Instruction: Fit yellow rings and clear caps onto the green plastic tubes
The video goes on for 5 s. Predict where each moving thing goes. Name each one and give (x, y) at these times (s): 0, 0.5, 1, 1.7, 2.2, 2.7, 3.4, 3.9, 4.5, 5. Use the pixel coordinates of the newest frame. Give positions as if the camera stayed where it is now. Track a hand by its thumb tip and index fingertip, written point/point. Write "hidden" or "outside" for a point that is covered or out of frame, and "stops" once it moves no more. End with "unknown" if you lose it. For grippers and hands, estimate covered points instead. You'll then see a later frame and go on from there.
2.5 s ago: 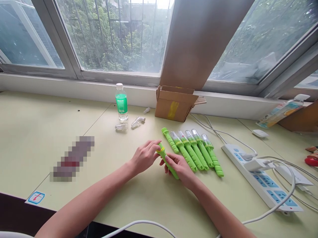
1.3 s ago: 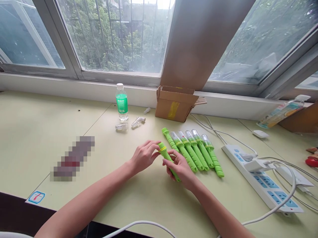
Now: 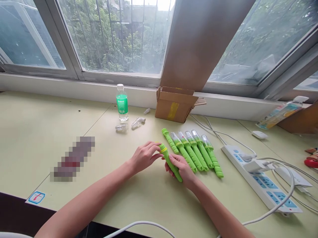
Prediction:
green plastic tube: (171, 164) (171, 164) (171, 163) (171, 163) (170, 163) (169, 162) (168, 158) (166, 160) stops
yellow ring: (163, 149) (164, 149) (165, 149) (164, 149) (163, 150) (163, 150) (160, 152) (158, 154) stops
white light insert with red button: (147, 111) (147, 111) (147, 111) (147, 111) hidden hidden (146, 140) (150, 148) (150, 150) (152, 147)
left hand: (162, 155)/(160, 153) (159, 154)/(157, 156) (154, 151)/(157, 146) (149, 126)/(148, 117) (151, 114)/(150, 111) (149, 114)/(151, 115) (141, 137)/(143, 139) (147, 145)/(148, 145) (150, 149)/(151, 147) (137, 135)/(139, 130)
right hand: (169, 154)/(164, 161) (170, 154)/(162, 157) (171, 153)/(162, 156) (170, 154)/(162, 158) (168, 155)/(163, 161) (168, 154)/(165, 162) (165, 160)/(162, 151) (164, 162)/(161, 154) (164, 164)/(161, 158) (163, 163)/(160, 157)

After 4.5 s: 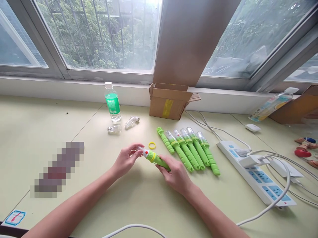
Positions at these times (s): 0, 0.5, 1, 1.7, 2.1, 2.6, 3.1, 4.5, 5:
white light insert with red button: (144, 152) (145, 149) (145, 149) (146, 148) (146, 150) (143, 154) (141, 155) (140, 159) (140, 160)
clear plastic cap: (113, 130) (113, 130) (115, 130) (126, 138) (128, 143) (133, 149) (137, 154) (139, 157) (139, 158)
left hand: (143, 151)/(145, 149) (130, 137)/(131, 131) (116, 134)/(115, 127) (119, 134)/(124, 138) (124, 136)/(127, 143) (131, 142)/(132, 149) (137, 147)/(136, 152) (141, 150)/(141, 155) (141, 150)/(141, 154)

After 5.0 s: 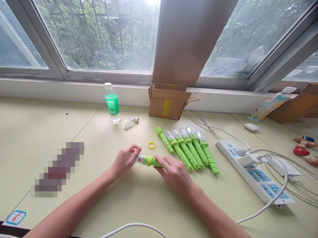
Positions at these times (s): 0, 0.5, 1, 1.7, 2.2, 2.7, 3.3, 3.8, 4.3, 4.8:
green plastic tube: (160, 164) (161, 164) (161, 165) (162, 163) (161, 163) (156, 167) (157, 171) (156, 167) (157, 172) (157, 165)
yellow ring: (149, 160) (150, 160) (150, 159) (150, 158) (150, 158) (144, 164) (145, 166) (144, 164) (145, 168) (144, 163)
white light insert with red button: (140, 159) (140, 158) (139, 156) (139, 152) (139, 154) (134, 163) stops
clear plastic cap: (138, 158) (138, 158) (137, 155) (138, 152) (138, 152) (134, 163) (137, 165) (134, 164) (137, 166) (134, 163)
left hand: (140, 150)/(141, 154) (141, 150)/(140, 154) (142, 151)/(141, 150) (143, 151)/(140, 146) (143, 152)/(141, 146) (139, 145)/(140, 152) stops
right hand: (157, 166)/(154, 157) (160, 166)/(159, 163) (158, 167)/(156, 159) (159, 165)/(159, 160) (159, 165)/(157, 161) (157, 166)/(155, 165) (153, 172)/(151, 169) (157, 169)/(153, 164) (153, 173)/(150, 176) (157, 167)/(152, 162)

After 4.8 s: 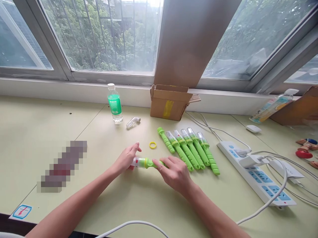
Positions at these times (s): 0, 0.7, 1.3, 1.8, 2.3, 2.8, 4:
green plastic tube: (158, 165) (158, 172) (157, 168) (158, 172) (156, 167) (156, 169) (170, 149)
yellow ring: (146, 163) (146, 169) (144, 165) (146, 168) (144, 164) (144, 165) (162, 139)
white light insert with red button: (136, 162) hidden hidden hidden hidden hidden (156, 132)
clear plastic cap: (135, 162) (138, 168) (135, 164) (139, 167) (135, 164) (136, 163) (155, 131)
left hand: (139, 144)/(141, 152) (141, 158)/(146, 152) (143, 147)/(143, 154) (142, 157)/(145, 151) (143, 147)/(143, 154) (143, 150)/(144, 148) (146, 151)/(146, 141)
right hand: (158, 166)/(153, 162) (153, 172)/(148, 177) (156, 169)/(152, 163) (153, 172)/(150, 176) (153, 170)/(153, 163) (154, 170)/(157, 174) (168, 153)/(169, 145)

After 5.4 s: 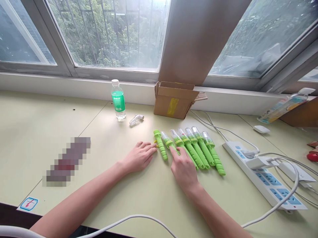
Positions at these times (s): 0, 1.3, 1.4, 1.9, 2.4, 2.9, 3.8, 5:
green plastic tube: (160, 145) (157, 157) (157, 157) (161, 152) (161, 149) (157, 153) (159, 154) (161, 154)
yellow ring: (155, 145) (143, 148) (143, 148) (145, 146) (145, 145) (143, 146) (146, 142) (148, 145)
left hand: (153, 156)/(158, 153) (140, 145)/(144, 147) (140, 145)/(144, 146) (142, 144)/(146, 144) (143, 144)/(146, 143) (144, 144)/(146, 143) (148, 147)/(150, 140) (150, 149)/(147, 150)
right hand: (178, 158)/(170, 148) (170, 166)/(167, 164) (169, 166)/(166, 164) (172, 162)/(169, 160) (172, 161)/(167, 153) (168, 161)/(162, 154) (165, 162)/(160, 154) (164, 159)/(162, 151)

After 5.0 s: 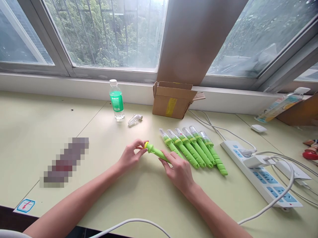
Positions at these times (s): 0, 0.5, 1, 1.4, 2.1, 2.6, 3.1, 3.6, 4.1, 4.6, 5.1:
yellow ring: (146, 145) (146, 146) (147, 146) (146, 145) (146, 145) (146, 145) (146, 145) (148, 144) (149, 146) (150, 148) (151, 150)
left hand: (148, 149)/(145, 150) (150, 150)/(145, 149) (150, 154)/(144, 150) (150, 156)/(144, 149) (150, 154)/(144, 149) (150, 154)/(144, 149) (151, 157)/(144, 149) (152, 158)/(146, 149) (150, 155)/(146, 152) (149, 156)/(148, 152) (151, 158)/(148, 155)
right hand: (162, 159)/(161, 151) (163, 159)/(161, 151) (162, 159)/(160, 152) (161, 159)/(158, 153) (161, 158)/(156, 158) (161, 157)/(157, 162) (162, 157)/(168, 169) (159, 161)/(159, 158) (162, 158)/(161, 167) (161, 159)/(159, 161) (158, 162)/(159, 161)

